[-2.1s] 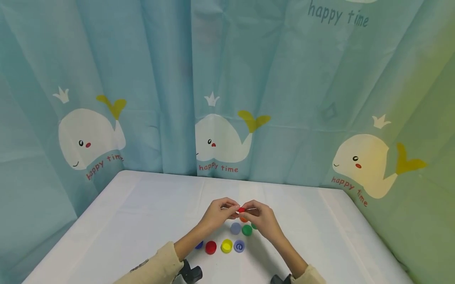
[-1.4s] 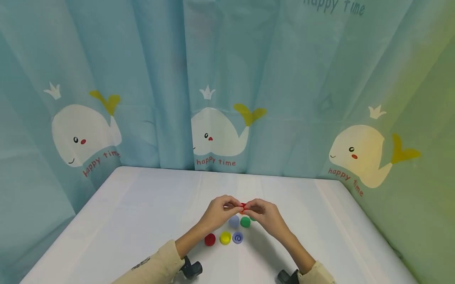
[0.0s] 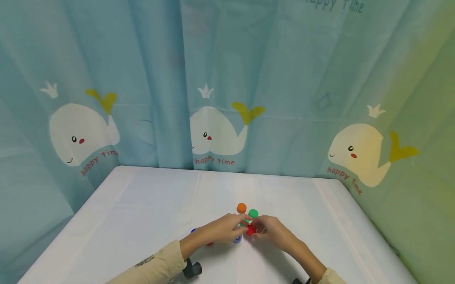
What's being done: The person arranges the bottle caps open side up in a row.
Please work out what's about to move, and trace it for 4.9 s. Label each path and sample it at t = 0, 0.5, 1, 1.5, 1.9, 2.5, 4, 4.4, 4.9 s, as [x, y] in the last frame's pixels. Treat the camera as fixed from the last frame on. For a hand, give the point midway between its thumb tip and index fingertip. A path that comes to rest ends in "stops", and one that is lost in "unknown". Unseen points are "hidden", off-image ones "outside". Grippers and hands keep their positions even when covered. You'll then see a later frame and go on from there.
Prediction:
lavender bottle cap: [232, 219] [232, 219] [232, 219] [232, 219] [232, 219] [232, 219] [233, 207] [235, 199] [239, 196]
left hand: [250, 226] [251, 229] [249, 230] [247, 234] [242, 223] [226, 211] [232, 209] [233, 200] [238, 197]
right hand: [251, 233] [250, 238] [250, 238] [250, 240] [252, 237] [244, 217] [235, 211] [235, 203] [241, 197]

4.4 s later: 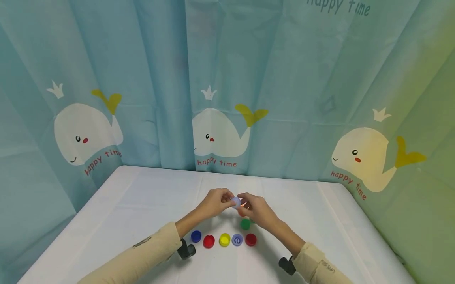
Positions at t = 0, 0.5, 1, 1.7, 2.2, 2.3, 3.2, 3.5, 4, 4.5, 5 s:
lavender bottle cap: [236, 202] [240, 199] [246, 206] [260, 225] [262, 237] stops
green bottle cap: [245, 224] [245, 224] [245, 224] [245, 224] [245, 224] [245, 224] [245, 224] [245, 224] [245, 224] [246, 221] [248, 215]
left hand: [235, 202] [239, 200] [244, 206] [256, 223] [260, 238] [260, 240] [252, 230] [244, 207] [242, 222] [243, 225] [246, 216]
right hand: [236, 205] [242, 200] [245, 208] [261, 226] [264, 240] [264, 241] [263, 237] [261, 220] [251, 223] [248, 228] [249, 220]

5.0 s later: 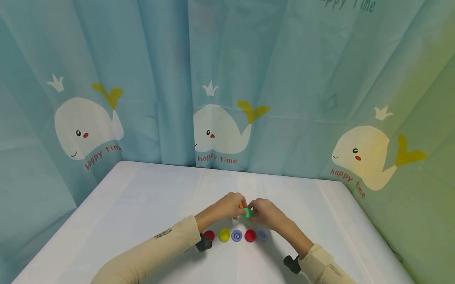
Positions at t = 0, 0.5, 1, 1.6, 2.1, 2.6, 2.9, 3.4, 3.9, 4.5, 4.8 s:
green bottle cap: [248, 212] [247, 202] [247, 195] [250, 198] [257, 196] [261, 196] [264, 199] [273, 221] [276, 229] [274, 233] [273, 234]
left hand: [246, 212] [246, 200] [246, 196] [248, 198] [253, 199] [258, 197] [261, 198] [269, 217] [274, 232] [274, 238] [274, 239]
right hand: [249, 216] [247, 205] [248, 198] [252, 202] [256, 202] [261, 198] [264, 202] [274, 226] [278, 233] [276, 235] [275, 237]

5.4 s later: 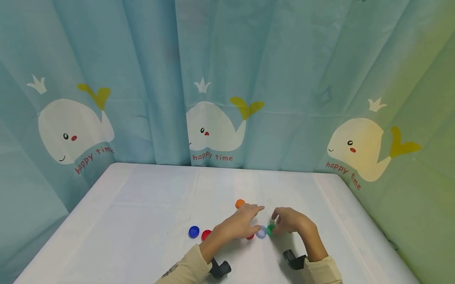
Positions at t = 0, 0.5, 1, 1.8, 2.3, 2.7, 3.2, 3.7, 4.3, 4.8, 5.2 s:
orange bottle cap: [240, 204] [240, 204] [240, 204] [239, 204] [240, 196] [242, 192] [253, 196] [270, 204] [282, 219] [283, 226] [284, 227]
left hand: [262, 219] [249, 205] [239, 196] [236, 203] [239, 198] [242, 192] [251, 196] [270, 205] [277, 223] [276, 229] [276, 230]
right hand: [272, 228] [257, 207] [245, 204] [239, 206] [240, 200] [244, 194] [254, 198] [270, 207] [283, 222] [285, 231] [286, 232]

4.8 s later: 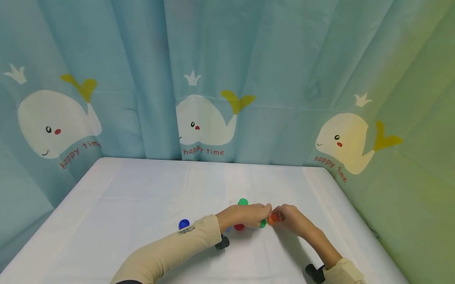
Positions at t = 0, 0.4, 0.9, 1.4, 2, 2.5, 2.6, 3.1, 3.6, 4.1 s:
green bottle cap: [243, 203] [243, 203] [243, 203] [243, 203] [241, 204] [242, 198] [241, 195] [246, 182] [258, 189] [277, 200]
left hand: [265, 221] [265, 222] [263, 210] [233, 202] [238, 207] [241, 198] [240, 196] [245, 181] [258, 191] [275, 202]
right hand: [274, 223] [275, 224] [274, 224] [267, 215] [245, 205] [244, 200] [243, 197] [246, 184] [260, 194] [279, 206]

